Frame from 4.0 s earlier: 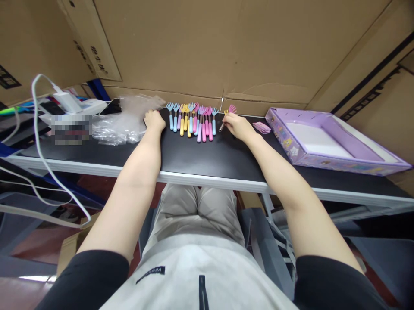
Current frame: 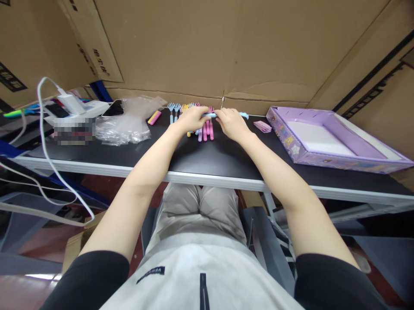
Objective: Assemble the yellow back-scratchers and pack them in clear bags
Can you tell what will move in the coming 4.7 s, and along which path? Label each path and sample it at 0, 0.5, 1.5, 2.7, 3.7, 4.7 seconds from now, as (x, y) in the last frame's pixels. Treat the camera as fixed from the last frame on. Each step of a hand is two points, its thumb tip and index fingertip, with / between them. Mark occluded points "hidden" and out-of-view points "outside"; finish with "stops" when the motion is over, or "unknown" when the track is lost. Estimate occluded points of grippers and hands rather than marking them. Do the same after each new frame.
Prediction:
blue back-scratcher: (226, 115) (225, 118) (233, 122) (226, 122) (224, 119) (229, 121)
blue handle grip: (210, 115) (210, 118) (217, 122) (211, 122) (208, 121) (215, 120)
left hand: (208, 118)/(207, 118) (211, 120)/(206, 121) (216, 124)/(214, 126) (215, 126)/(208, 128) (218, 125)/(201, 127) (210, 119)/(208, 123)
right hand: (217, 117)/(210, 116) (218, 120)/(213, 121) (221, 118)/(222, 121) (222, 124)/(220, 123) (216, 121)/(212, 125) (219, 122)/(218, 125)

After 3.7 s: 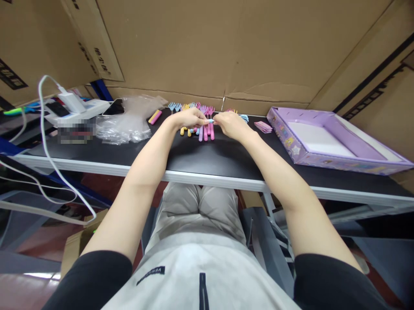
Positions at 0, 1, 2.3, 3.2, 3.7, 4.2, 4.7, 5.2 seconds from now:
blue back-scratcher: (225, 120) (230, 121) (236, 125) (234, 117) stops
blue handle grip: (209, 121) (216, 120) (223, 120) (217, 117) (217, 118) (220, 117) (215, 119) (219, 116)
left hand: (218, 125)/(201, 127) (210, 119)/(208, 124) (215, 121)/(218, 123) (212, 119)/(212, 120) (209, 118)/(208, 123) (212, 117)/(213, 120) (205, 120)/(205, 123) (207, 118)/(210, 118)
right hand: (216, 121)/(212, 126) (220, 122)/(219, 125) (220, 123)/(227, 131) (221, 119)/(219, 122) (221, 120)/(220, 123) (223, 120)/(224, 124) (219, 121)/(219, 124) (222, 120)/(222, 123)

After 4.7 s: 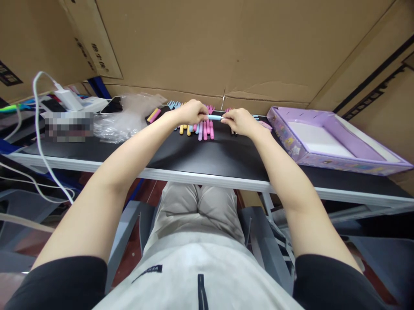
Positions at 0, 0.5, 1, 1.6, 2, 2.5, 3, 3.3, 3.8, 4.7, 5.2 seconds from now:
blue handle grip: (215, 118) (219, 115) (213, 116) (213, 114) (209, 117) (207, 116) (206, 114) (205, 118) (205, 116) (205, 114) (205, 110)
left hand: (204, 119)/(205, 122) (207, 117)/(210, 117) (208, 120)/(204, 124) (209, 119)/(205, 122) (207, 120)/(199, 123) (212, 118)/(196, 125) (208, 118)/(199, 123) (210, 121)/(197, 124) (205, 113)/(197, 122) (202, 118)/(202, 116) (200, 112)/(202, 111)
right hand: (218, 120)/(218, 123) (222, 118)/(222, 122) (222, 117)/(220, 120) (224, 116)/(222, 119) (222, 116)/(220, 120) (223, 114)/(220, 118) (222, 114)/(219, 118) (220, 116)/(219, 121) (221, 116)/(219, 119) (221, 115)/(217, 118) (222, 112)/(218, 115)

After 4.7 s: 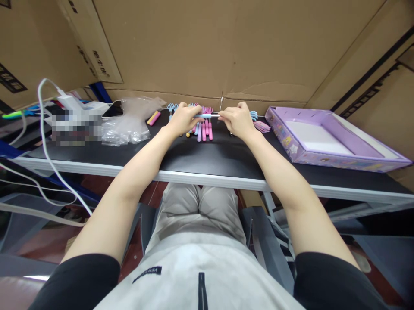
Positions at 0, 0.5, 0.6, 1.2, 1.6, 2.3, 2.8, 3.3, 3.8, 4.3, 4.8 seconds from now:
blue back-scratcher: (227, 115) (228, 114) (228, 113) (228, 112) (229, 113) (230, 112) (235, 112) (245, 113) (241, 117) (242, 114) (233, 117)
left hand: (201, 119)/(201, 118) (199, 114)/(200, 113) (197, 113)/(200, 114) (197, 113)/(200, 113) (198, 113)/(202, 113) (198, 112)/(201, 114) (199, 112)/(198, 116) (161, 116)/(158, 107) (159, 120)/(161, 115) (158, 123)/(156, 116) (162, 124)/(158, 115)
right hand: (219, 116)/(215, 119) (220, 113)/(217, 116) (219, 113)/(216, 116) (221, 113)/(217, 116) (221, 113)/(216, 114) (220, 113)/(217, 116) (225, 113)/(222, 116) (233, 115)/(231, 112) (234, 120)/(229, 119) (234, 117)/(229, 118) (230, 120)/(220, 122)

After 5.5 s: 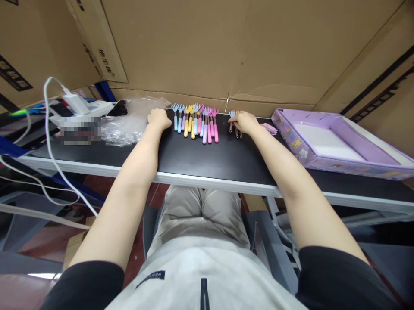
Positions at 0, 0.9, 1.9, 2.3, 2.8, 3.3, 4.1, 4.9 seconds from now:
pink back-scratcher with pink grip: (215, 126) (215, 126) (217, 126) (229, 115) (242, 119) (244, 115) (242, 123) (239, 121)
left hand: (168, 123)/(165, 115) (169, 123)/(166, 116) (176, 118)/(176, 115) (202, 112)/(203, 115) (213, 125)/(211, 129) (217, 121)/(213, 124) (215, 122)/(216, 124) (223, 126)/(213, 134)
right hand: (234, 122)/(227, 122) (233, 122)/(228, 123) (220, 126)/(212, 130) (220, 121)/(211, 121) (222, 120)/(221, 115) (227, 114)/(225, 108) (228, 119)/(229, 122) (225, 119)/(224, 121)

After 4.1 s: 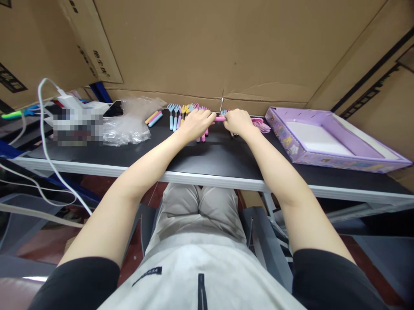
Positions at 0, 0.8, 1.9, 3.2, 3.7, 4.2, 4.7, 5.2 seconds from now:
pink back-scratcher with pink grip: (236, 121) (232, 119) (230, 118) (233, 118) (231, 120) (231, 122) (230, 120) (222, 118)
left hand: (209, 121)/(211, 123) (217, 124)/(207, 132) (218, 126)/(207, 130) (222, 124)/(208, 132) (216, 124)/(205, 129) (210, 123)/(207, 127) (223, 126)/(206, 134) (205, 120)/(202, 124)
right hand: (222, 118)/(224, 120) (219, 117)/(218, 119) (217, 118)/(217, 119) (218, 118)/(217, 119) (218, 119)/(217, 120) (216, 121)/(216, 124) (213, 119)/(213, 121) (211, 121)/(209, 119)

